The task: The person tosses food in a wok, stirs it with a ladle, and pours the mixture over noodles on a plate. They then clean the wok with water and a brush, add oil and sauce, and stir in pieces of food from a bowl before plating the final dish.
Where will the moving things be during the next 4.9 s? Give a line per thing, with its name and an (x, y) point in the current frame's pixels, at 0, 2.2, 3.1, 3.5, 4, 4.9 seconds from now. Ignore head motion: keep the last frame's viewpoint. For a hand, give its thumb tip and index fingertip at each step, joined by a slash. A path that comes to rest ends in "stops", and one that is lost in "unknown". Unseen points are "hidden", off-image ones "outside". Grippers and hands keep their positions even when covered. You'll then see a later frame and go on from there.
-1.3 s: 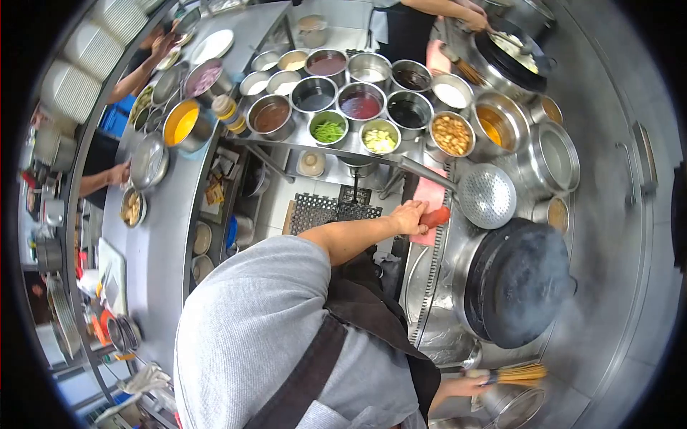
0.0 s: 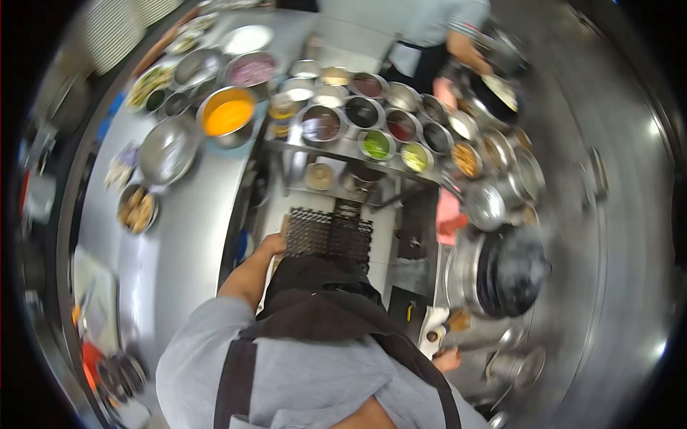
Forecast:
long steel ladle with wooden grip: (483, 344) (506, 306) (509, 299) (497, 218) (362, 145) (357, 153)
left hand: (284, 243)/(281, 240) (393, 314)/(403, 314) (341, 207)/(337, 206) (328, 244)/(324, 246) (303, 132)/(303, 137) (306, 135)/(304, 139)
right hand: (455, 342)/(451, 347) (479, 342)/(490, 335) (488, 328)/(493, 329) (472, 268)/(475, 267) (387, 188)/(384, 165) (379, 191)/(378, 171)

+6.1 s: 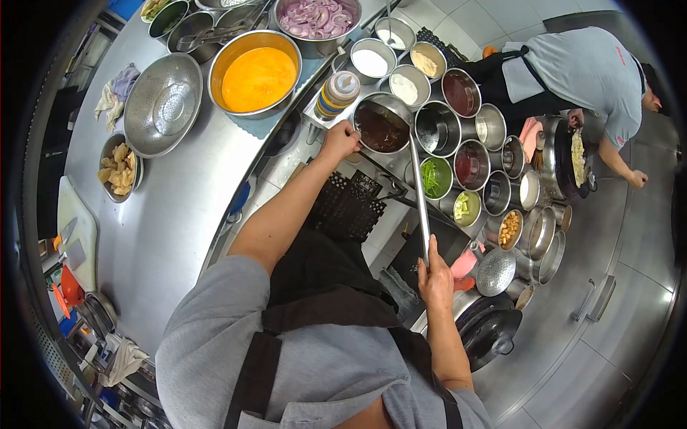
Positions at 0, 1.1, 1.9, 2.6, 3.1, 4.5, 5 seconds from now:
long steel ladle with wooden grip: (420, 193) (411, 201) (444, 215) (437, 233) (498, 353) (468, 374) (460, 363)
left hand: (358, 130)/(353, 134) (357, 135)/(354, 136) (285, 204)/(280, 204) (279, 199)/(277, 196) (328, 221)/(324, 216) (385, 253)/(383, 250) (400, 244)/(398, 242)
right hand: (421, 258)/(436, 234) (424, 256)/(415, 240) (455, 273)/(438, 249) (435, 278)/(420, 258) (468, 391)/(466, 372) (442, 380)/(450, 379) (438, 368)/(449, 370)

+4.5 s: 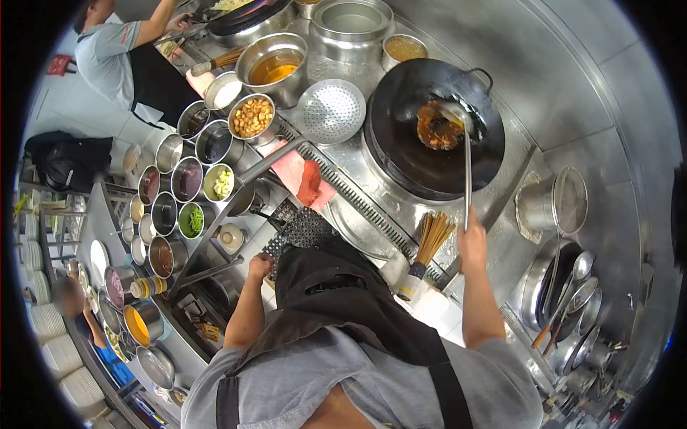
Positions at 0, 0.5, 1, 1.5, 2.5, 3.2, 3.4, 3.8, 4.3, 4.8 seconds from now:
long steel ladle with wooden grip: (468, 177) (440, 188) (443, 189) (440, 191) (465, 197) (450, 191) (466, 181) (459, 182) (447, 209) (447, 209)
handful of chopped scallion: hidden hidden (217, 189) (226, 185) (418, 127) (429, 130) (420, 143) stops
left hand: (270, 258)/(271, 257) (257, 245)/(259, 244) (214, 191)/(216, 188) (222, 181)/(222, 175) (401, 115)/(414, 105) (358, 167)/(364, 153) (325, 228)/(327, 215) (259, 333)/(255, 325) (235, 413)/(236, 408) (193, 411)/(197, 409)
right hand: (461, 226)/(472, 207) (435, 228)/(450, 209) (428, 233)/(444, 217) (424, 234)/(441, 219) (454, 239)/(468, 220) (447, 228)/(453, 208) (461, 222)/(471, 199) (451, 216)/(455, 203) (336, 288)/(328, 275) (371, 322)/(366, 307)

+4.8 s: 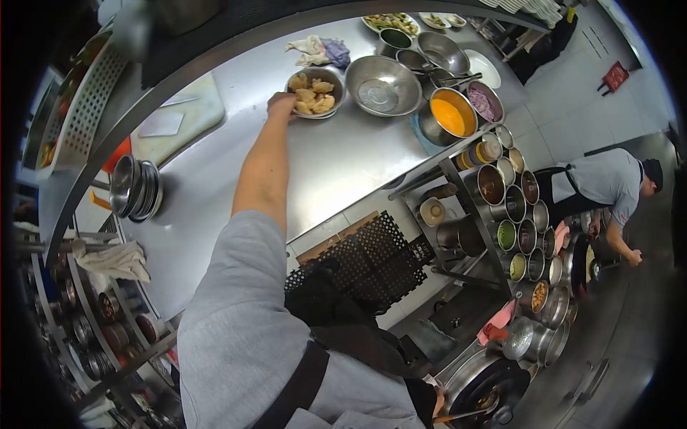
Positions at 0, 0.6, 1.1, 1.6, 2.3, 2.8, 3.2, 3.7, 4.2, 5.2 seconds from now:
long steel ladle with wooden grip: (459, 415) (459, 415) (459, 415) (459, 415) (459, 415) (459, 415) (459, 415) (459, 415) (459, 415) (486, 414)
small steel bowl: (315, 92) (242, 141) (235, 154) (291, 147) (457, 282) (454, 304) (445, 303) (449, 302) (497, 332) (537, 352)
fried food pieces: (312, 94) (241, 145) (235, 157) (288, 147) (443, 270) (434, 291) (426, 288) (426, 286) (478, 315) (521, 337)
small white dish: (317, 115) (249, 166) (241, 181) (237, 154) stops
left hand: (292, 94)/(293, 102) (226, 158)/(223, 158) (220, 169)/(219, 169) (264, 164)/(261, 162) (434, 272)/(436, 267) (427, 293)/(430, 287) (419, 290)/(421, 284) (421, 289)/(422, 284) (478, 316)/(479, 313) (529, 333)/(530, 332)
right hand: (429, 389)/(437, 383) (427, 349)/(433, 344) (436, 330)/(441, 324) (420, 358)/(424, 354) (406, 361)/(401, 362) (401, 360)/(395, 356) (406, 367)/(399, 365) (395, 364)/(385, 360) (468, 400)/(471, 397) (472, 414)/(476, 417)

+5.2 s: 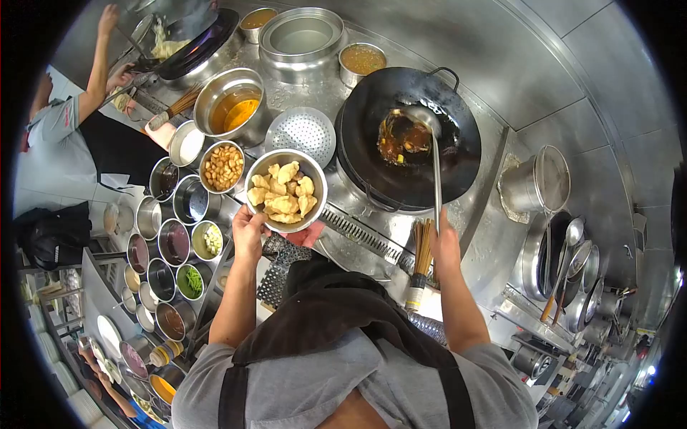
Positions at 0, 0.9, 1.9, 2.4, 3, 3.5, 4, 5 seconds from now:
red cloth: (311, 235) (311, 235) (311, 235) (311, 235) (311, 235) (311, 235) (311, 235) (292, 218)
long steel ladle with wooden grip: (437, 180) (443, 246) (469, 252) (449, 244) (424, 334) (424, 334) (453, 256) (453, 190)
small steel bowl: (286, 190) (419, 127) (389, 170) (259, 346) outside outside outside hidden
fried food pieces: (282, 193) (403, 136) (404, 138) (404, 138) (404, 138) (404, 138) (404, 138) (407, 151)
left hand: (264, 211)/(263, 205) (388, 121)/(387, 117) (358, 173)/(352, 177) (263, 343)/(260, 338) outside (260, 390)/(259, 384) (277, 305)/(277, 297) (297, 214)/(296, 211)
right hand: (434, 225)/(443, 205) (447, 307)/(456, 287) (471, 302)/(475, 286) (459, 264)/(463, 249) (332, 340)/(322, 332) (380, 325)/(378, 312) (461, 272)/(468, 249) (458, 259)/(467, 237)

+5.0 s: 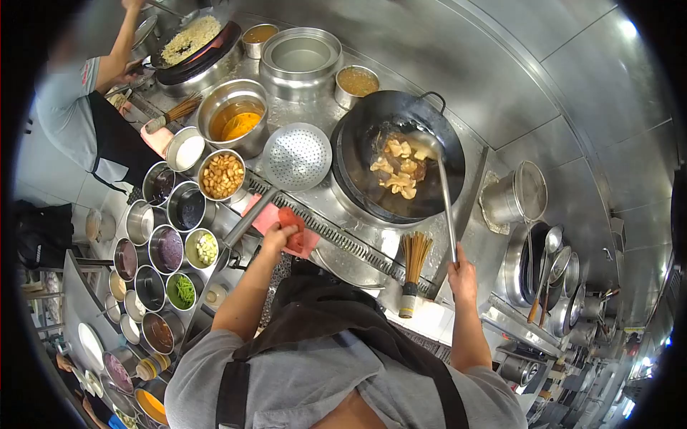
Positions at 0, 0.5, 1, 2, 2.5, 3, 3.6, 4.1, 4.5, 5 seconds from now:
red cloth: (292, 227) (356, 212) (380, 238) (372, 221) (374, 218) (372, 223) (371, 212) (370, 211) (373, 221) (358, 254)
long steel ladle with wooden grip: (447, 198) (424, 208) (475, 271) (447, 246) (451, 255) (462, 263) (449, 216) (425, 194) (458, 257) (456, 236)
black wok: (404, 154) (402, 155) (397, 170) (401, 160) (401, 159) (396, 163) (401, 154) (401, 154) (396, 164) (391, 176)
fried food pieces: (399, 167) (389, 166) (409, 182) (403, 153) (395, 163) (393, 170) (392, 152) (386, 157) (399, 168) (411, 141)
left hand: (296, 225)/(293, 222) (359, 189)/(360, 196) (383, 232)/(383, 234) (379, 215)/(379, 213) (381, 208)/(379, 210) (377, 213)/(377, 211) (377, 202)/(377, 203) (377, 203)/(376, 199) (379, 215)/(377, 212) (365, 251)/(364, 239)
right hand: (450, 264)/(457, 243) (433, 250)/(436, 228) (484, 325)/(490, 304) (447, 287)/(452, 267) (458, 300)/(463, 281) (467, 308)/(471, 290) (431, 243)/(437, 226) (431, 244)/(434, 219) (471, 320)/(475, 300) (447, 292)/(453, 270)

